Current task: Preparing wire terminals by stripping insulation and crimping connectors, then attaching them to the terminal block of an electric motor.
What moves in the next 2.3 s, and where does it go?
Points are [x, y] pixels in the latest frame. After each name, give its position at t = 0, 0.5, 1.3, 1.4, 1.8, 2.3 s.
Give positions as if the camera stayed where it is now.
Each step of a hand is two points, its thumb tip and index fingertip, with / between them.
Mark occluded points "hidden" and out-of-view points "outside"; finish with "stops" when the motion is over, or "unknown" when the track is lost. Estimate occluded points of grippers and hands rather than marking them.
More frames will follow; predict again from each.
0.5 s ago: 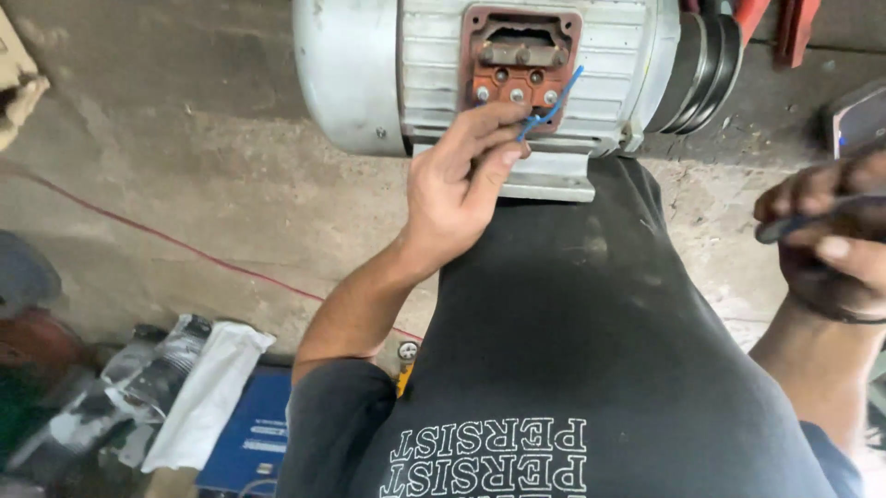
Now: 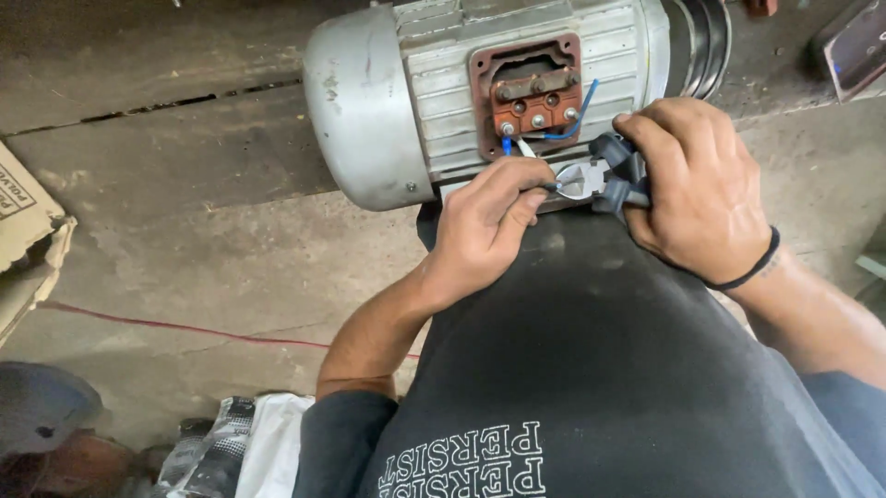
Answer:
right hand: [634, 189]/[631, 118] [634, 186]/[617, 119] [635, 187]/[614, 123] [636, 183]/[622, 134] [608, 145]/[606, 103] [596, 139]/[606, 108]

